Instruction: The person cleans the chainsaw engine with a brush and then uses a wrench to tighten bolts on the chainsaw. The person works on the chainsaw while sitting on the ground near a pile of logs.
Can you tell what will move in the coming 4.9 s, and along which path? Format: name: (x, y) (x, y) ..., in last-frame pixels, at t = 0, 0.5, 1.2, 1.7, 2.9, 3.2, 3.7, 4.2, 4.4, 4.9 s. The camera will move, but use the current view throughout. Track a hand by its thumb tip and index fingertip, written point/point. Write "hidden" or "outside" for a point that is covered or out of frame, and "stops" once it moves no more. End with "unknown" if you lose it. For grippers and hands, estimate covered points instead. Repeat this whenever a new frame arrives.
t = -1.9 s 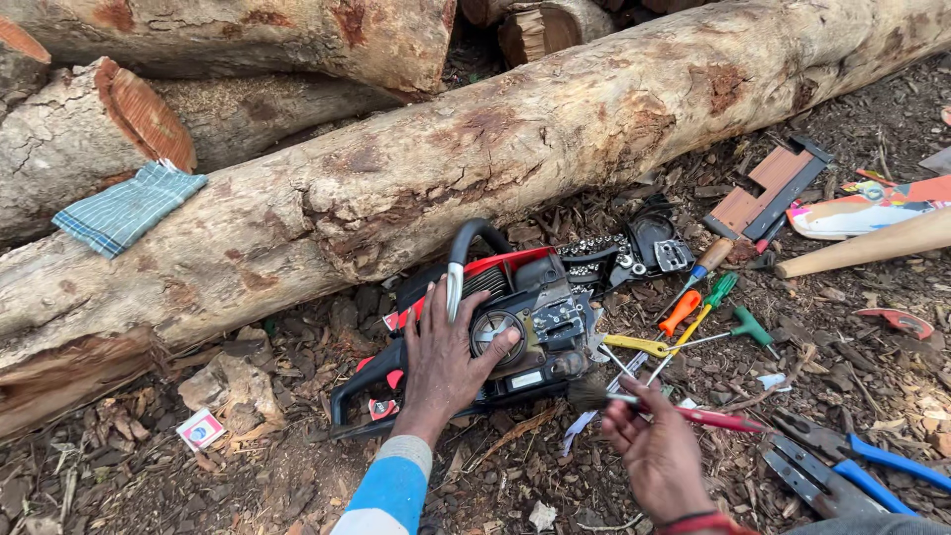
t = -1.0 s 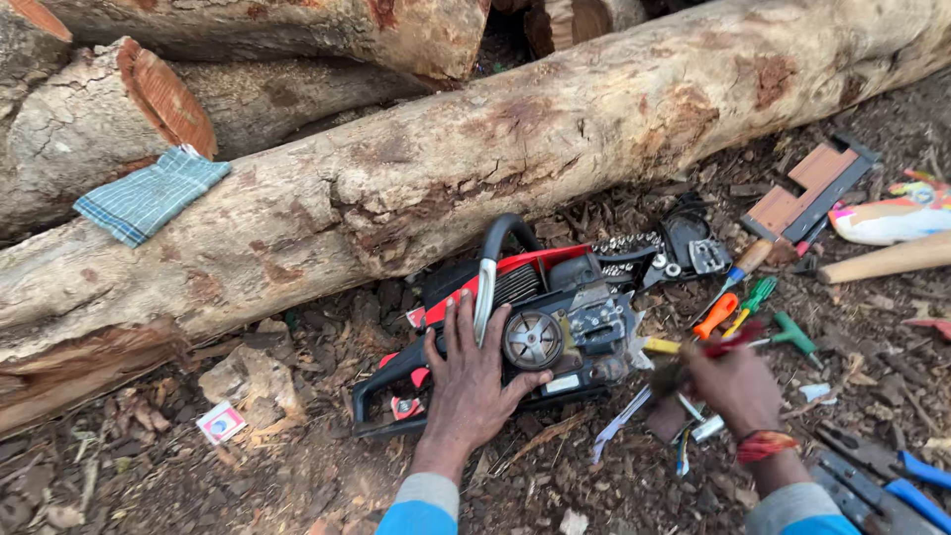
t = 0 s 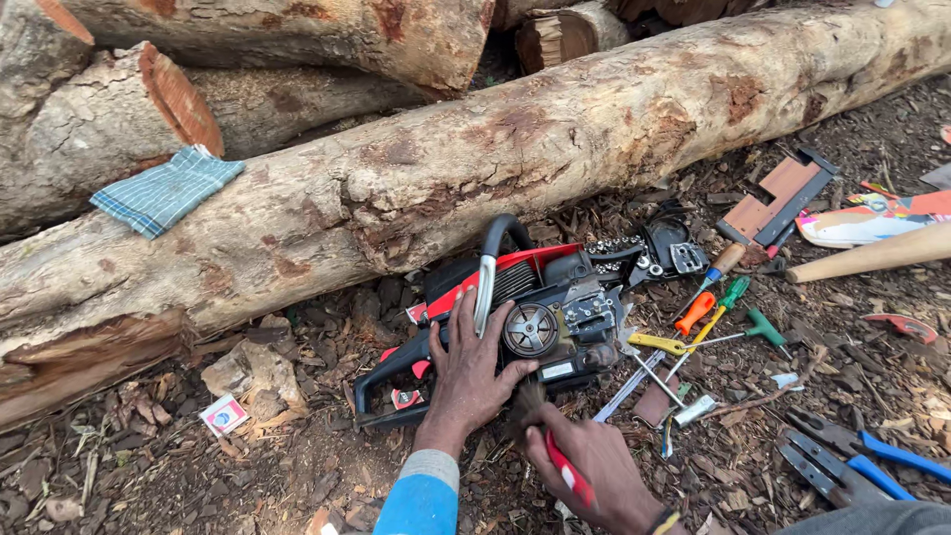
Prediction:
red-handled paintbrush: (553, 446) (776, 360) (762, 302) (762, 302) (834, 297) (788, 303) (762, 321) (743, 334) (828, 300) (834, 293)
silver T-shaped socket wrench: (667, 389) (667, 389) (671, 376) (709, 331) (721, 362) (686, 343) (714, 333) (701, 362) (700, 338) (681, 345)
left hand: (534, 367)/(507, 301) (529, 361)/(523, 293) (601, 355)/(601, 310) (704, 394)/(679, 335) (682, 373)/(695, 360) (664, 354)/(670, 341) (680, 352)/(679, 347) (668, 369)/(677, 339) (668, 359)/(662, 330) (674, 387)/(662, 338)
right hand: (539, 432)/(535, 418) (752, 360)/(770, 337) (656, 357)/(672, 353) (694, 311)/(682, 328) (790, 297)/(825, 286) (788, 311)/(802, 294) (798, 314)/(783, 313) (757, 327)/(749, 316) (821, 292)/(817, 287) (834, 286)/(825, 286)

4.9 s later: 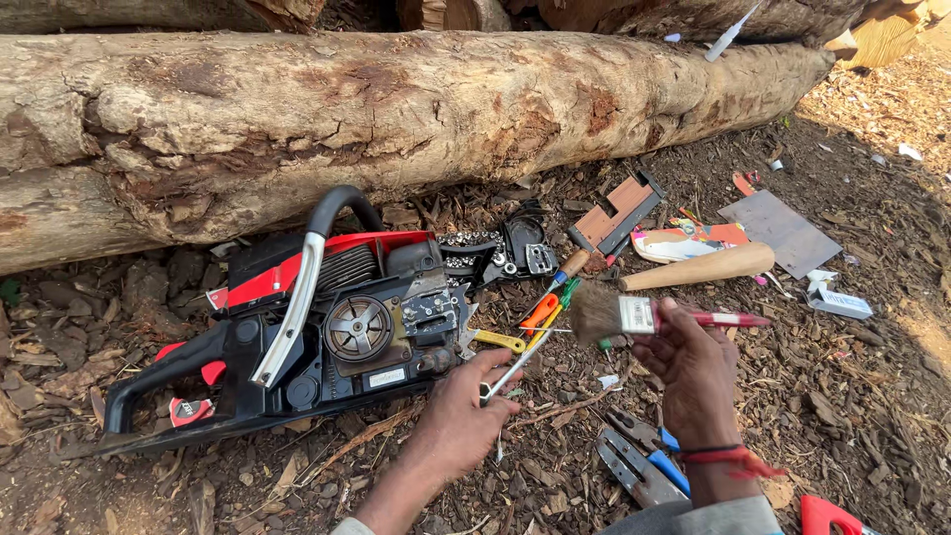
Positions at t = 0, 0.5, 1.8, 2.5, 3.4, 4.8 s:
red-handled paintbrush: (654, 315) (598, 342) (522, 314) (537, 368) (511, 373) (572, 299)
silver T-shaped socket wrench: (508, 372) (502, 377) (353, 290) (333, 291) (361, 273) (419, 310)
left hand: (511, 403)/(506, 351) (496, 402)/(505, 365) (357, 301)/(363, 272) (343, 295)/(343, 270) (365, 296)/(363, 263) (429, 325)/(430, 277)
right hand: (652, 305)/(645, 305) (621, 320)/(609, 316) (552, 303)/(537, 308) (541, 342)/(535, 350) (522, 353)/(515, 357) (568, 315)/(562, 302)

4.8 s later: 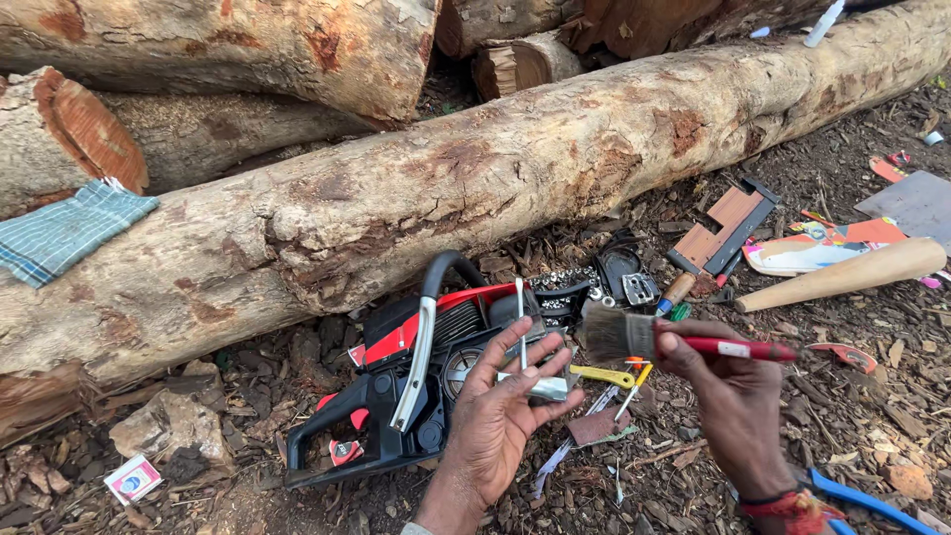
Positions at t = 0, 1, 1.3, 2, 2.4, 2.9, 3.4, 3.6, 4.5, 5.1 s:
red-handled paintbrush: (672, 340) (698, 332) (678, 378) (708, 379) (688, 373) (723, 327) (692, 348) (685, 354) (674, 360) (664, 327)
silver T-shaped socket wrench: (525, 354) (553, 344) (542, 337) (514, 329) (557, 347) (563, 367) (481, 330) (484, 330) (447, 342) (449, 344)
left hand: (536, 368)/(531, 321) (552, 371)/(553, 354) (532, 357)/(538, 336) (499, 337)/(518, 335) (540, 353)/(561, 336) (562, 404)/(554, 371) (507, 371)/(484, 340) (518, 389)/(494, 343) (515, 402)/(466, 346) (504, 366)/(458, 370)
right hand: (677, 348)/(669, 334) (698, 334)/(698, 320) (656, 375)/(651, 362) (696, 340)/(687, 330) (720, 337)/(709, 337) (701, 327)/(715, 318) (716, 336)/(711, 344) (713, 337)/(701, 348) (697, 340)/(682, 347) (671, 325)/(668, 314)

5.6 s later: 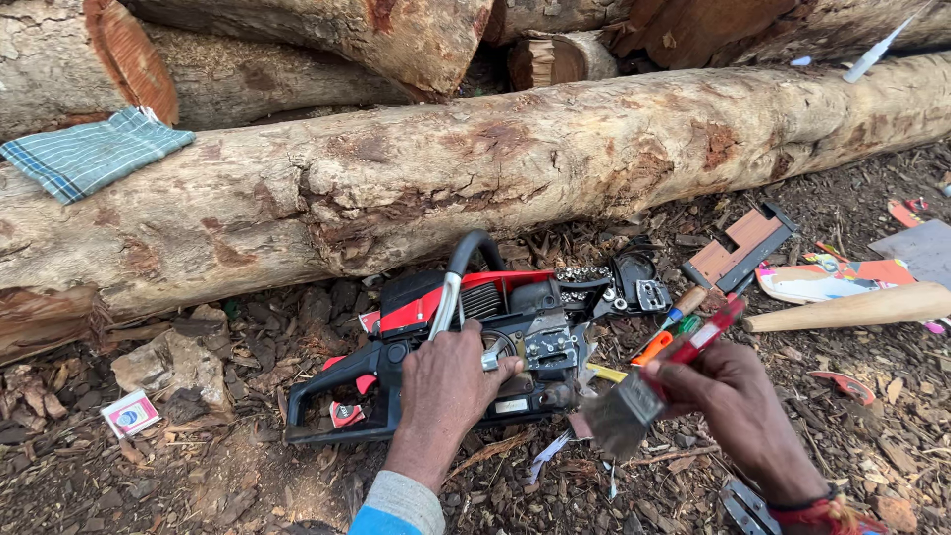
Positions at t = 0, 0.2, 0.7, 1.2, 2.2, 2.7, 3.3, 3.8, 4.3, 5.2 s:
red and black chainsaw body: (446, 349) (446, 349) (446, 349) (446, 349) (466, 364) stops
red-handled paintbrush: (657, 377) (651, 357) (620, 386) (660, 395) (699, 392) stops
silver T-shaped socket wrench: (465, 333) (465, 334) (457, 345) (572, 350) (655, 398) (606, 380) (609, 373) (628, 374) (607, 363) (608, 375)
left hand: (520, 366)/(474, 347) (517, 364)/(465, 348) (518, 377)/(460, 341) (578, 396)/(575, 373) (527, 330)/(531, 283) (528, 331)/(532, 284) stops
right hand: (656, 359)/(647, 363) (672, 347)/(665, 352) (627, 370)/(621, 373) (659, 375)/(704, 360) (642, 400)/(636, 394) (612, 393)/(612, 392) (617, 381)/(613, 383) (618, 375)/(616, 375) (606, 368)/(606, 370) (603, 387)/(606, 394)

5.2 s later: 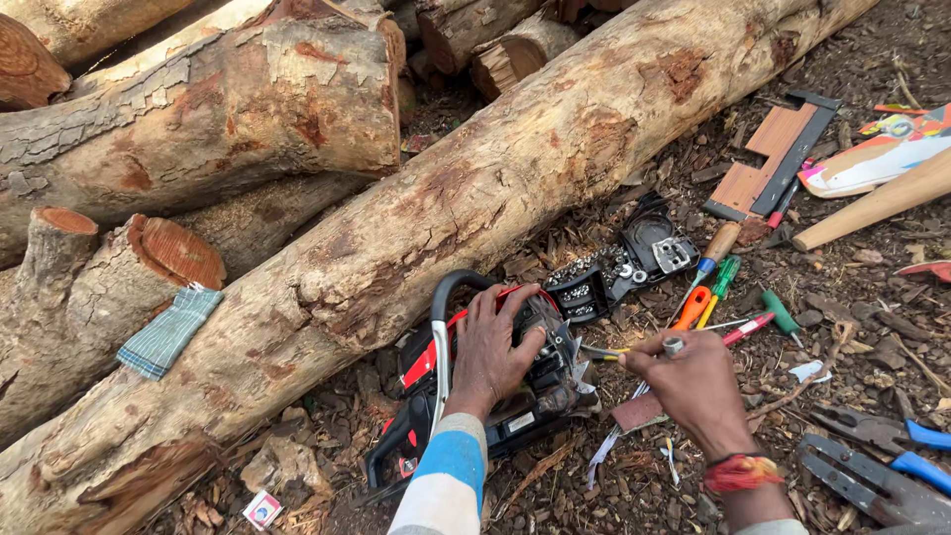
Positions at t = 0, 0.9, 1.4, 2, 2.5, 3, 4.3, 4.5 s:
red and black chainsaw body: (484, 383) (485, 383) (486, 383) (483, 382) (483, 381) (481, 380) (467, 389) (466, 343)
silver T-shaped socket wrench: (636, 351) (647, 372) (647, 379) (627, 412) (624, 427) (633, 442) (661, 324) (653, 259)
left hand: (540, 334)/(531, 289) (540, 336)/(532, 289) (540, 335)/(534, 289) (540, 332)/(533, 286) (543, 329)/(536, 284) (545, 329)/(536, 285) (451, 324)/(442, 318) (406, 301)/(405, 297)
right hand: (634, 365)/(642, 370) (640, 372)/(648, 378) (644, 378)/(654, 388) (627, 407)/(628, 412) (622, 416)/(622, 425) (630, 429)/(623, 439) (668, 317)/(651, 356) (634, 259)/(647, 309)

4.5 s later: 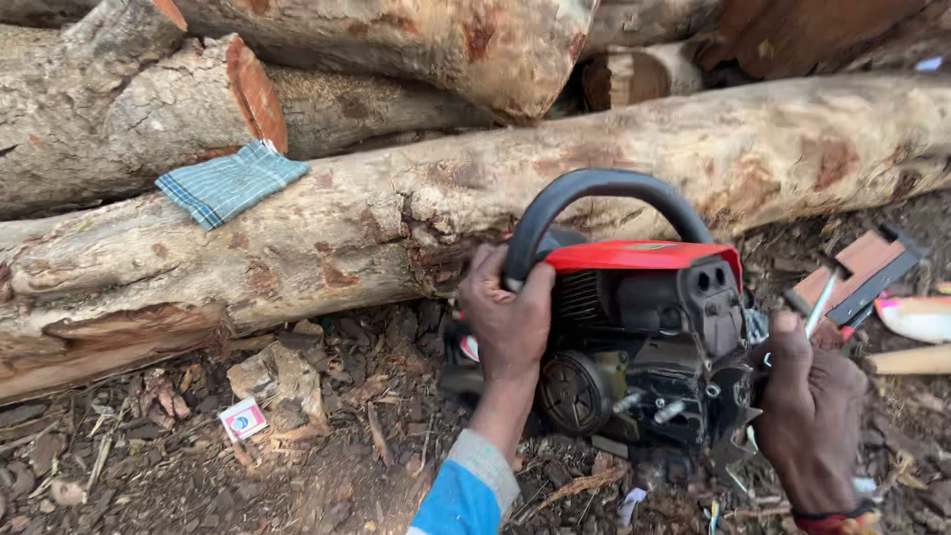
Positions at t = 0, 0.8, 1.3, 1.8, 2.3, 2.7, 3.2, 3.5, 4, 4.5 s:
red and black chainsaw body: (617, 342) (513, 280) (527, 283) stops
silver T-shaped socket wrench: (805, 333) (636, 184) (642, 182) (704, 347) (631, 385) (625, 363) (630, 370) (628, 370) (630, 373) (648, 381)
left hand: (540, 270)/(539, 265) (413, 236)/(362, 249) (565, 183)/(513, 173) (558, 177)/(509, 162) (551, 160)/(502, 168) (547, 159)/(503, 172) stops
right hand: (798, 326)/(760, 377) (571, 207)/(603, 220) (574, 211)/(602, 211) (689, 365)/(695, 294) (642, 360)/(644, 326) (613, 374)/(616, 341) (619, 380)/(621, 334) (621, 382)/(620, 335) (621, 382)/(620, 333) (650, 381)/(657, 341)

